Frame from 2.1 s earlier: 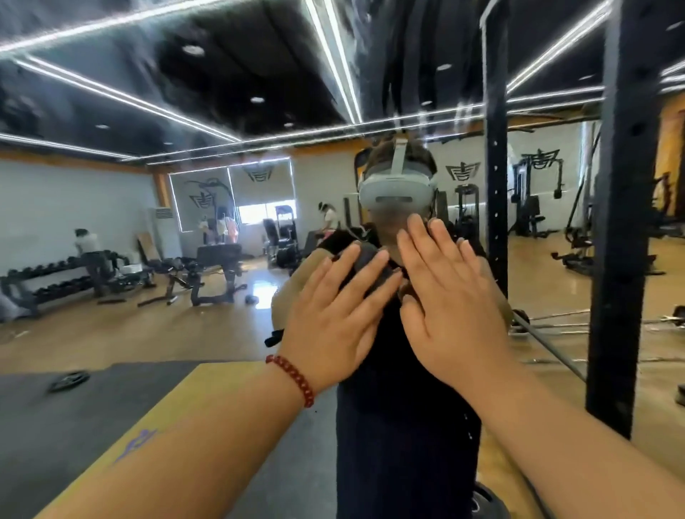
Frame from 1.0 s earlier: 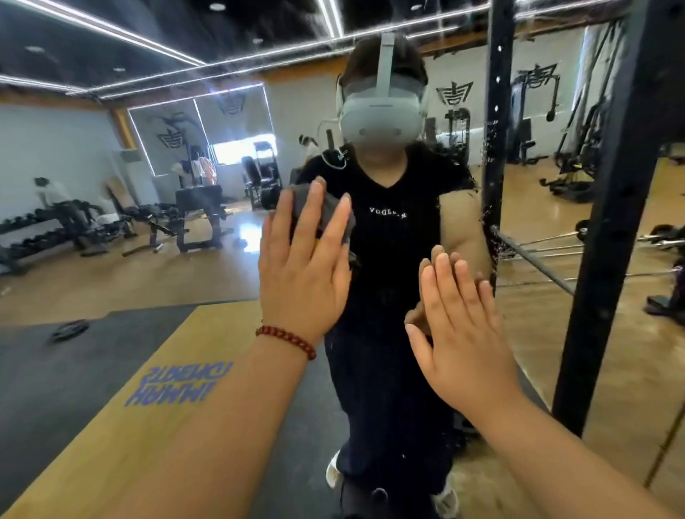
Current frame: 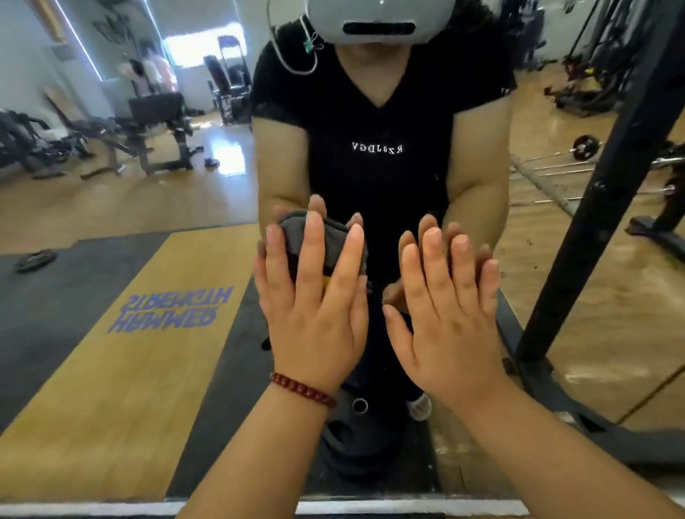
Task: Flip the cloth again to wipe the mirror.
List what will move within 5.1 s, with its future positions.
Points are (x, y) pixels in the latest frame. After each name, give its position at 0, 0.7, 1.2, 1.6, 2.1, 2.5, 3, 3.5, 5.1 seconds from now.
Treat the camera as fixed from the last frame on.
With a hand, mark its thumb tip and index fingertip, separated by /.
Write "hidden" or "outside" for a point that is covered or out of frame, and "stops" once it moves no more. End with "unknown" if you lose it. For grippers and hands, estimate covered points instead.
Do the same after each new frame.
gray and yellow cloth: (319, 251) (333, 350) (355, 367) (360, 387) (355, 401) (369, 442) (377, 452) (371, 463) (374, 477)
left hand: (356, 271)/(349, 225) (359, 365)/(363, 340) (375, 391)/(385, 362) (376, 404)/(383, 382) (371, 411)/(372, 393) (382, 450)/(388, 439) (391, 462)/(397, 448) (385, 473)/(386, 459) (363, 480)/(341, 477)
right hand: (391, 296)/(417, 238) (382, 352)/(405, 319) (388, 389)/(406, 371) (394, 401)/(404, 380) (404, 433)/(411, 415) (400, 452)/(416, 437) (400, 467)/(414, 455) (405, 481)/(419, 463) (413, 508)/(430, 480)

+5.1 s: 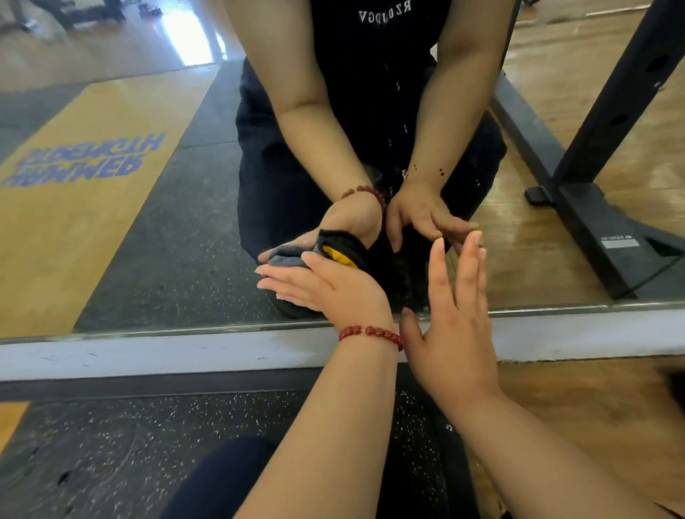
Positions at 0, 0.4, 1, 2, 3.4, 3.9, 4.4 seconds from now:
gray and yellow cloth: (326, 251) (316, 274) (335, 264) (358, 182) (506, 135) (489, 188) (507, 225)
left hand: (301, 252)/(255, 254) (279, 280)/(251, 292) (291, 288)/(267, 302) (406, 203)/(381, 149) (410, 142)/(462, 72) (407, 153)/(451, 86) (416, 186)/(474, 123)
right hand: (405, 307)/(448, 237) (411, 258)/(517, 247) (407, 263)/(501, 265) (483, 229)/(558, 230) (461, 132)/(563, 95) (451, 181)/(545, 152) (492, 217)/(555, 209)

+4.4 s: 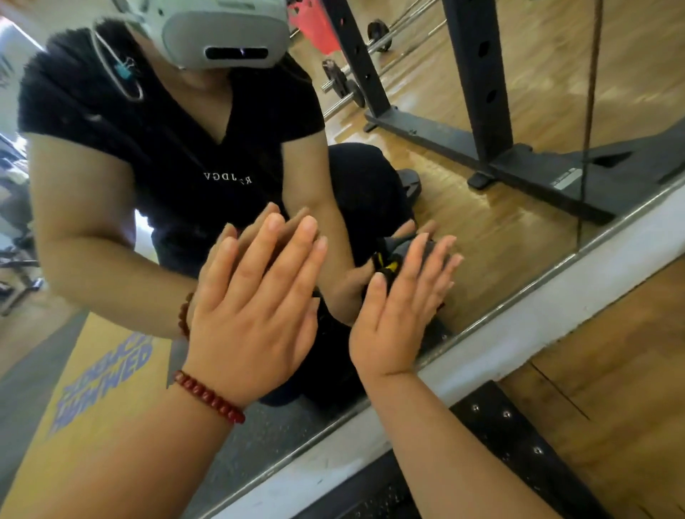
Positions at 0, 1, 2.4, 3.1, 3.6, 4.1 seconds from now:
gray and yellow cloth: (405, 264) (447, 256) (436, 210) (404, 181) (367, 173) (360, 118)
left hand: (306, 284)/(309, 224) (336, 282)/(341, 231) (332, 282)/(345, 225) (298, 244)/(291, 172) (234, 224)/(207, 139) (188, 216)/(128, 113)
right hand: (387, 266)/(432, 230) (432, 258)/(471, 225) (406, 222)/(438, 174) (365, 193)/(399, 130) (330, 210)/(306, 141) (351, 181)/(281, 181)

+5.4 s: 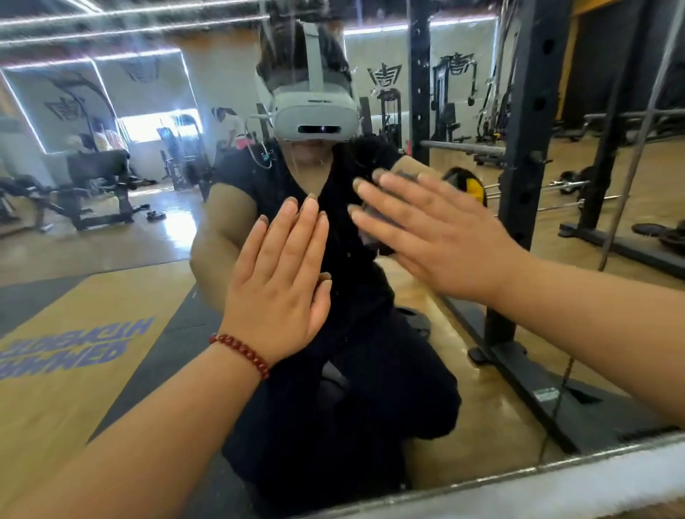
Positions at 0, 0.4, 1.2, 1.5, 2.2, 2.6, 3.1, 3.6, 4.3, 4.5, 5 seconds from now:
gray and yellow cloth: (428, 203) (414, 201) (427, 148) (419, 177) (402, 116) (414, 61) outside outside outside outside outside
left hand: (321, 263)/(313, 205) (321, 265)/(313, 209) (326, 213)/(307, 141) (328, 214)/(309, 145) (306, 162)/(278, 73) (290, 88)/(260, 3) (287, 24)/outside outside outside outside outside
right hand: (390, 236)/(358, 202) (383, 242)/(345, 217) (391, 202)/(347, 179) (392, 227)/(348, 210) (360, 174)/(318, 138) (353, 133)/(316, 73) (344, 20)/outside outside outside outside outside

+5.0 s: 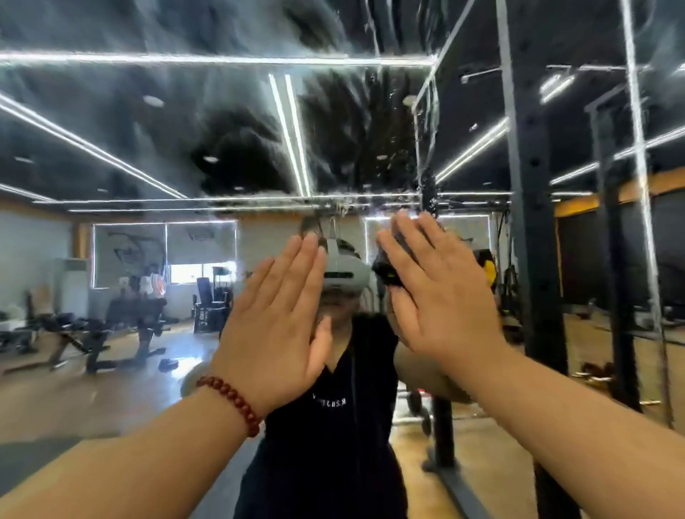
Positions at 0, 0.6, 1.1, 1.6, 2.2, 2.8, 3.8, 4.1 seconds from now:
gray and yellow cloth: (433, 268) (375, 243) (387, 208) (445, 148) (400, 129) (433, 62) outside outside
left hand: (325, 312)/(314, 249) (295, 243)/(302, 187) (305, 225)/(314, 169) (306, 177)/(313, 127) (320, 146)/(317, 92) (312, 86)/(306, 32) (307, 5)/outside outside
right hand: (394, 280)/(388, 228) (324, 264)/(319, 209) (353, 229)/(359, 171) (417, 165)/(440, 110) (342, 135)/(346, 88) (397, 74)/(407, 33) outside outside

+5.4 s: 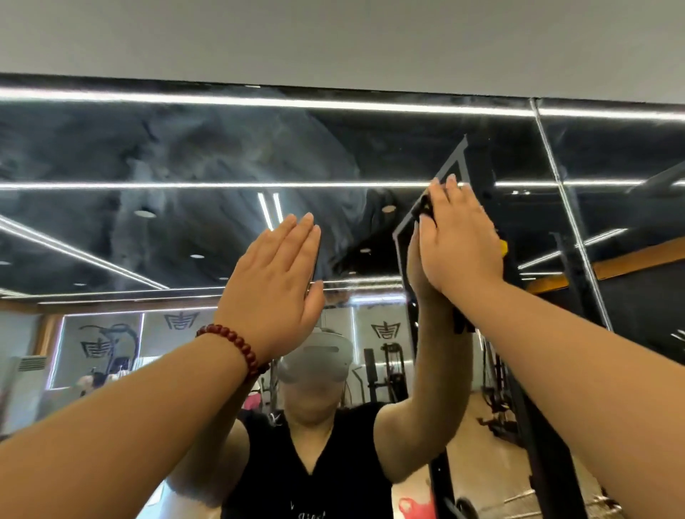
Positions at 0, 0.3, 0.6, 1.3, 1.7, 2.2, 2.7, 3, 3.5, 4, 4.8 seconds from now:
gray and yellow cloth: (455, 227) (387, 236) (388, 205) (439, 148) (448, 126) (393, 108) (360, 105) (419, 104) (476, 116) (496, 114) (513, 120)
left hand: (322, 278)/(311, 229) (319, 280)/(310, 235) (324, 226)/(313, 186) (320, 176)/(312, 139) (315, 148)/(305, 99) (307, 145)/(299, 96) (310, 145)/(301, 96) (319, 146)/(316, 101) (381, 129)/(377, 85) (401, 147)/(391, 100) (434, 164)/(418, 117)
right hand: (427, 213)/(439, 179) (367, 237)/(357, 198) (352, 208)/(349, 168) (412, 135)/(417, 103) (419, 114)/(425, 85) (361, 107)/(354, 74) (319, 100)/(312, 80) (393, 103)/(381, 78) (457, 105)/(449, 80) (473, 105)/(467, 79) (492, 107)/(486, 83)

